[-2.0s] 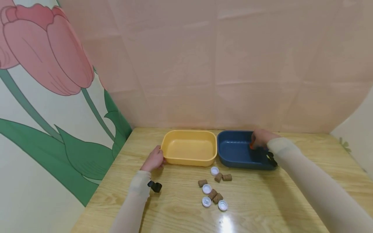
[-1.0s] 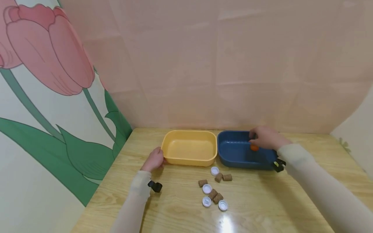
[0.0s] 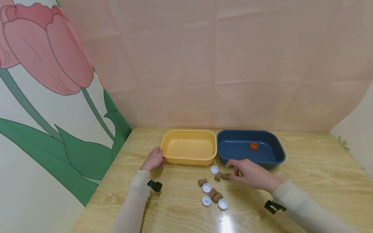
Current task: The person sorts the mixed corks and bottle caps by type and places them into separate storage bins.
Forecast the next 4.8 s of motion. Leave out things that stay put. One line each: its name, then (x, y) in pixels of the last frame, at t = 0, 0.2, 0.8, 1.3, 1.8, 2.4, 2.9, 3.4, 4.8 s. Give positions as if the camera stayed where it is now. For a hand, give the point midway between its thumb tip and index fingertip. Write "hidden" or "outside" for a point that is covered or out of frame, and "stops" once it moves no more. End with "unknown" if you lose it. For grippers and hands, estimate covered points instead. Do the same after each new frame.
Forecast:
brown cork: (227, 176) (227, 176) (227, 176) (226, 176) (226, 176) (227, 176) (226, 173) (224, 165) (208, 144)
right hand: (235, 173) (233, 176) (234, 178) (234, 178) (234, 178) (235, 177) (235, 173) (232, 167) (216, 147)

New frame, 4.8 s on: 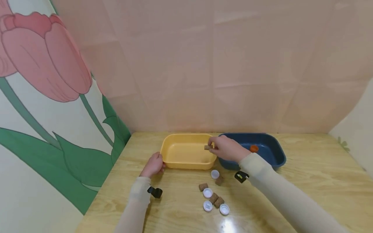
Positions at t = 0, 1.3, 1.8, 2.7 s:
brown cork: (207, 148) (207, 145) (200, 143) (195, 143)
right hand: (216, 150) (216, 149) (208, 144) (201, 145)

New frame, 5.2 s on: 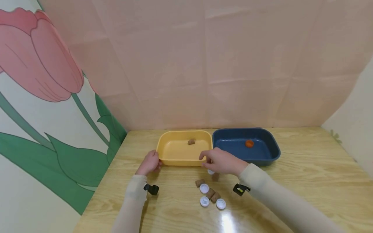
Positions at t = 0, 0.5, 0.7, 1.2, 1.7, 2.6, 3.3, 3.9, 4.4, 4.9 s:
white bottle cap: (211, 171) (211, 171) (211, 169) (211, 169) (211, 169) (213, 169) (222, 153) (232, 143) (237, 139) (239, 140)
right hand: (207, 164) (217, 170) (218, 170) (219, 172) (218, 173) (219, 170) (229, 154) (239, 144) (246, 142) (247, 142)

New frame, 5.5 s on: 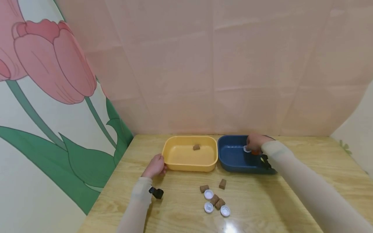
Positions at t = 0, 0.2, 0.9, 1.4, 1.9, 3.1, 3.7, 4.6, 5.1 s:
right hand: (254, 150) (255, 150) (251, 150) (243, 149) (240, 164) (231, 181) (229, 185) stops

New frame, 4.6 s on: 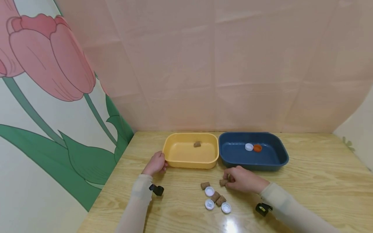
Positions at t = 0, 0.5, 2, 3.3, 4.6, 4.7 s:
brown cork: (224, 183) (222, 181) (205, 156) (194, 140) (195, 146) (195, 147)
right hand: (232, 184) (231, 183) (213, 159) (201, 142) (203, 147) (203, 148)

